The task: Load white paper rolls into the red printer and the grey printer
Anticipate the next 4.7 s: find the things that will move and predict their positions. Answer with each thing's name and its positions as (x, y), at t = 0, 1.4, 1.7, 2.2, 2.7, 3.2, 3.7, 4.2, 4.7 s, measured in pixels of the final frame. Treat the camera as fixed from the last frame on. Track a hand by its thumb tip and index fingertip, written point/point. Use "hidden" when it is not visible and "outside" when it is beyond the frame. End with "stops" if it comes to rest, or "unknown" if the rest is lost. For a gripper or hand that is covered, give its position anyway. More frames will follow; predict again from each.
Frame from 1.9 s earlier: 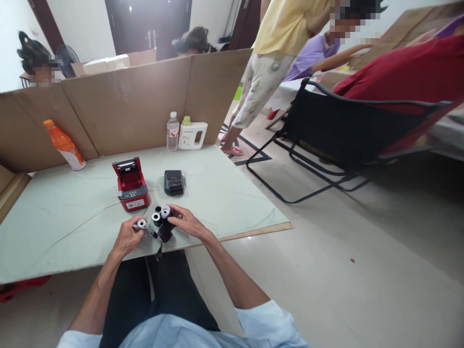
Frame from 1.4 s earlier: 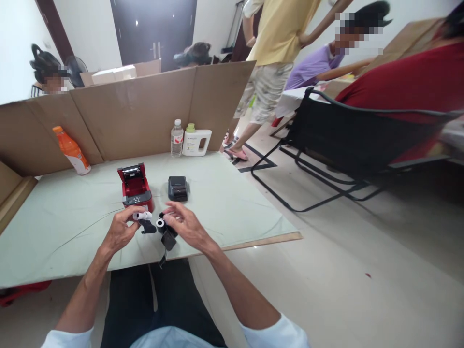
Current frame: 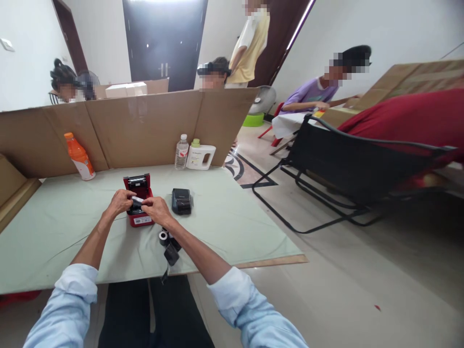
left hand: (129, 202)/(137, 195) (135, 202)/(141, 202) (129, 193)/(135, 188) (127, 202)/(134, 190) (133, 218)/(136, 203) (132, 218)/(136, 206) (134, 219)/(136, 204) stops
right hand: (143, 207)/(140, 204) (143, 203)/(144, 206) (144, 204)/(143, 208) (142, 209)/(144, 211) (143, 209)/(144, 212) (142, 211)/(143, 211) (151, 203)/(150, 198) (151, 205)/(149, 206) (150, 206)/(148, 206)

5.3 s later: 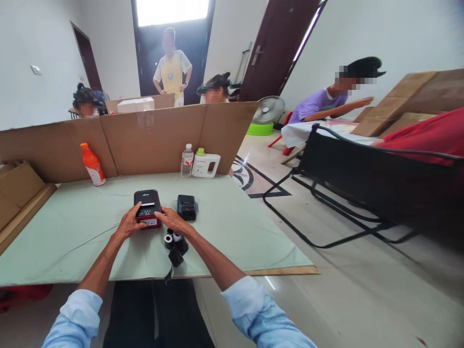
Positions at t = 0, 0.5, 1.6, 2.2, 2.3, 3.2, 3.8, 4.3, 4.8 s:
red printer with black lid: (148, 209) (109, 211) (98, 214) stops
small grey printer: (186, 207) (186, 207) (184, 205) (149, 211) stops
left hand: (144, 224)/(141, 201) (107, 225)/(102, 204) (179, 217)/(181, 209) (145, 224)/(142, 210) (145, 223)/(143, 210) (140, 209)/(142, 209) stops
right hand: (155, 213)/(152, 212) (114, 216)/(115, 218) (186, 203)/(185, 206) (156, 216)/(153, 208) (157, 218)/(154, 209) stops

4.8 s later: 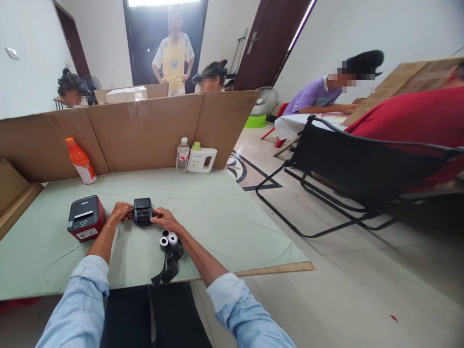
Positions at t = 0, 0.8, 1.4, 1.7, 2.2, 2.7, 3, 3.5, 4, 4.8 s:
paper roll with black tail: (164, 243) (164, 243) (164, 243) (164, 243) (164, 242) (164, 241) (146, 240) (127, 237) (129, 238) (131, 237)
thick white paper roll with black tail: (173, 239) (173, 239) (173, 239) (173, 239) (173, 240) (173, 241) (155, 240) stops
slim paper roll with dark tail: hidden hidden (138, 201) (151, 196) (193, 243) (181, 238) (163, 237) stops
tiny dark paper roll: (165, 233) (165, 233) (165, 233) (165, 233) (165, 233) (165, 233) (165, 233) (165, 233) (165, 233) (149, 233)
left hand: (135, 209)/(133, 208) (138, 205)/(138, 197) (138, 207)/(136, 202) (145, 200)/(147, 199) (188, 238)/(196, 241) (160, 250)/(168, 232) (149, 245)/(154, 232) (133, 241)/(136, 233) (132, 243)/(138, 237) (127, 241)/(138, 236)
right hand: (150, 221)/(148, 213) (151, 219)/(147, 203) (145, 199)/(139, 200) (160, 197)/(153, 199) (207, 266)/(200, 242) (180, 246)/(176, 235) (161, 243)/(159, 235) (163, 243)/(161, 233) (154, 241)/(154, 232) (146, 236)/(147, 235)

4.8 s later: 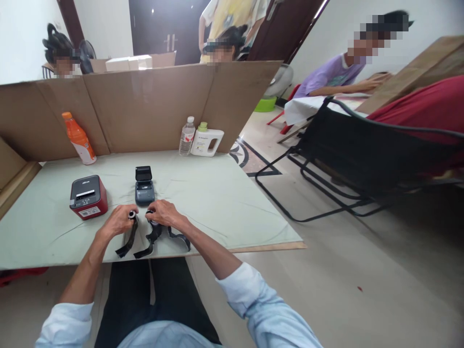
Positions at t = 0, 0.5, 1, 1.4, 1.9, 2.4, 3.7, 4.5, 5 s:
small grey printer: (144, 188) (144, 188) (144, 188) (144, 188) (144, 188) (144, 184) (146, 189) (159, 181) (181, 190)
tiny dark paper roll: (150, 213) (138, 195) (144, 179) (142, 184) (143, 185) hidden hidden hidden hidden
left hand: (129, 220)/(139, 215) (139, 200)/(147, 190) (143, 180)/(147, 174) (136, 187)/(144, 180) (137, 187)/(144, 183) (137, 183)/(137, 166) (141, 205)/(141, 186) (152, 195)/(156, 177) (177, 203)/(180, 183)
right hand: (147, 215)/(147, 215) (141, 196)/(138, 197) (156, 185)/(148, 179) (151, 191)/(145, 189) (150, 192)/(146, 192) (147, 198)/(144, 197) (149, 197)/(148, 183) (162, 189)/(163, 177) (185, 193)/(187, 185)

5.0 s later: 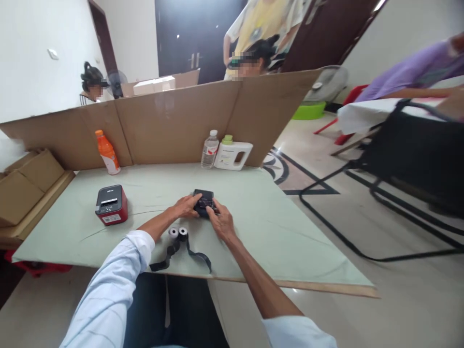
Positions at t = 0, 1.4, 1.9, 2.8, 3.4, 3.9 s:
red printer with black lid: (112, 205) (158, 200) stops
left hand: (198, 217)/(202, 196) (159, 209)/(154, 193) (152, 213)/(150, 198) (150, 211)/(149, 204) (151, 211)/(149, 203) (150, 193)/(150, 184)
right hand: (207, 207)/(211, 198) (167, 207)/(162, 201) (170, 212)/(168, 196) (169, 214)/(167, 199) (169, 214)/(167, 199) (163, 209)/(162, 195)

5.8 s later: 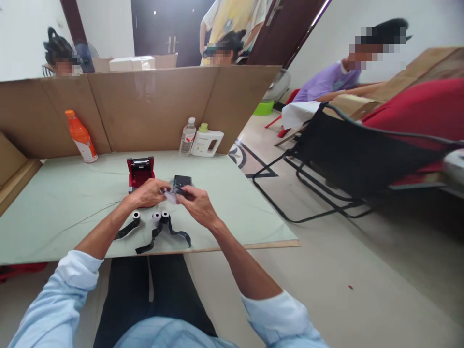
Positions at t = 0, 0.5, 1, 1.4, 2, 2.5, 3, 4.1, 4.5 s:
white paper roll with dark tail: (170, 193) (178, 222) (173, 217) (174, 216) (174, 216) hidden hidden hidden hidden
paper roll with black tail: (136, 217) (137, 216) (138, 215) (136, 218) (139, 188) (140, 181) (140, 181) hidden hidden
left hand: (163, 197)/(169, 198) (171, 216)/(178, 221) (132, 209)/(143, 210) (129, 220)/(142, 217) (136, 191)/(136, 181) (135, 183)/(140, 176) (135, 182)/(140, 176) (130, 177)/(125, 158) (130, 203)/(131, 180)
right hand: (173, 195)/(173, 198) (183, 229)/(180, 233) (184, 241)/(177, 226) (186, 224)/(181, 217) (139, 212)/(142, 191) (141, 193)/(138, 189) (142, 195)/(139, 192) (145, 204)/(140, 196) (146, 208)/(141, 194)

